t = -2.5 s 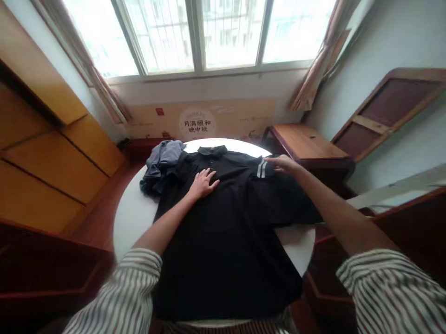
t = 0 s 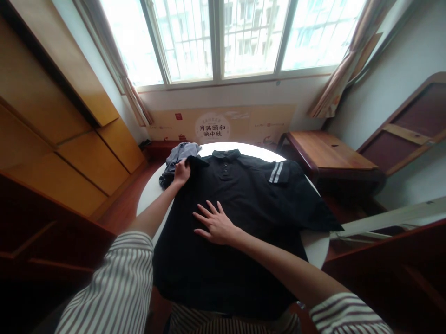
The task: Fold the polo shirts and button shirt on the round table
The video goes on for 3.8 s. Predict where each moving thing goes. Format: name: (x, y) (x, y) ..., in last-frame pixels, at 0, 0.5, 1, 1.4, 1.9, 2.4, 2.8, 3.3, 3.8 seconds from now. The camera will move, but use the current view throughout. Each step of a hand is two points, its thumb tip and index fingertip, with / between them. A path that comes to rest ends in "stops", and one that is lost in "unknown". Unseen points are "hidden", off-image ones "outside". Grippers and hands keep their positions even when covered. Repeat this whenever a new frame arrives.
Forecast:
left hand: (188, 165)/(190, 161) (186, 170)/(192, 156) (179, 152)/(179, 154) (208, 178)/(210, 172) stops

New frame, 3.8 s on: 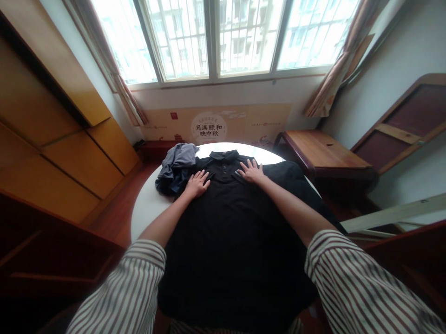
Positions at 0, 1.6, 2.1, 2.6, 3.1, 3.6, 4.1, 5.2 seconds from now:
black polo shirt with white sleeve stripes: (230, 226) (230, 230) (229, 225) (229, 227) (229, 219) (230, 241) (231, 241) (230, 236)
left hand: (209, 181)/(209, 173) (151, 250)/(145, 249) (200, 164)/(203, 159) (202, 163)/(201, 159) (199, 138)/(199, 135) (160, 241)/(171, 244) (169, 207)/(180, 203) (172, 183)/(174, 180)
right hand: (238, 171)/(241, 163) (314, 254)/(309, 250) (248, 161)/(253, 159) (247, 162)/(249, 160) unknown

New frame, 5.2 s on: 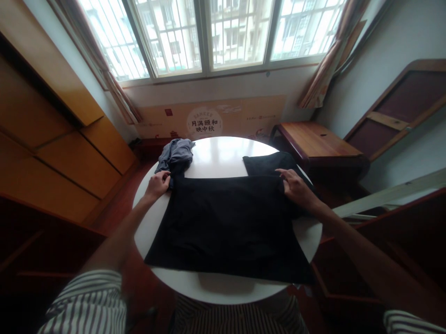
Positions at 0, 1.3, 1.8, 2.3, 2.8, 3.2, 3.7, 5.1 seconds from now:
black polo shirt with white sleeve stripes: (227, 225) (225, 222) (226, 223) (226, 225) (235, 192) (239, 191) (237, 194) (234, 199)
left hand: (169, 178)/(171, 175) (176, 220)/(174, 218) (205, 196)/(209, 189) (190, 182)/(188, 181) (194, 157)/(192, 157) (200, 200)/(200, 197) (176, 219)/(186, 214) (184, 202)/(180, 203)
right hand: (281, 182)/(272, 173) (223, 254)/(213, 235) (221, 206)/(217, 195) (265, 178)/(271, 179) (276, 146)/(276, 145) (280, 189)/(284, 185) (289, 210)/(294, 197) (278, 208)/(275, 207)

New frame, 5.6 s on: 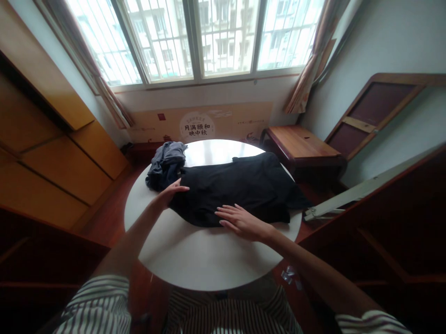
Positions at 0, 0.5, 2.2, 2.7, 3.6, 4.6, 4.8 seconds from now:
black polo shirt with white sleeve stripes: (229, 195) (250, 193) (256, 193) (253, 191) (212, 212) (212, 222) (214, 223)
left hand: (191, 189)/(194, 180) (281, 201)/(276, 179) (235, 226)/(234, 222) (238, 208)/(234, 210) (196, 237)/(198, 237) (188, 190)/(186, 193) (201, 183)/(196, 179)
right hand: (221, 225)/(213, 216) (251, 161)/(250, 162) (262, 177)/(269, 176) (251, 165)/(253, 159) (227, 209)/(226, 204) unknown

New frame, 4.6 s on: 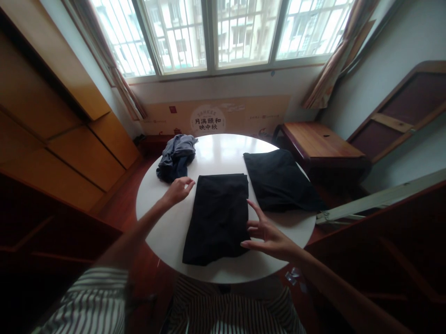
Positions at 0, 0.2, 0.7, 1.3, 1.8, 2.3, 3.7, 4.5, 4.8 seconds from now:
black polo shirt with white sleeve stripes: (219, 216) (220, 218) (224, 213) (225, 214) (226, 210) (224, 207) stops
left hand: (197, 183)/(195, 187) (209, 177)/(205, 173) (204, 173)/(204, 173) (201, 172)/(199, 175) (200, 168)/(197, 173) (200, 170)/(200, 172) (201, 177)/(203, 177) (246, 248)/(245, 237) (254, 247)/(245, 235)

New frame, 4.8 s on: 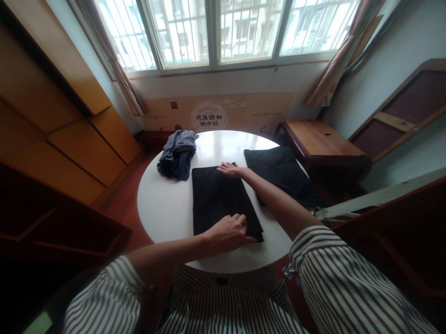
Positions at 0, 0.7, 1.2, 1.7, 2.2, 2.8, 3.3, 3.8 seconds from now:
left hand: (252, 239)/(243, 228) (258, 234)/(252, 231) (247, 257)/(256, 230) (221, 226)/(229, 218) (218, 247)/(226, 224) (184, 226)/(205, 222) (207, 207)/(193, 217) (206, 213)/(199, 206)

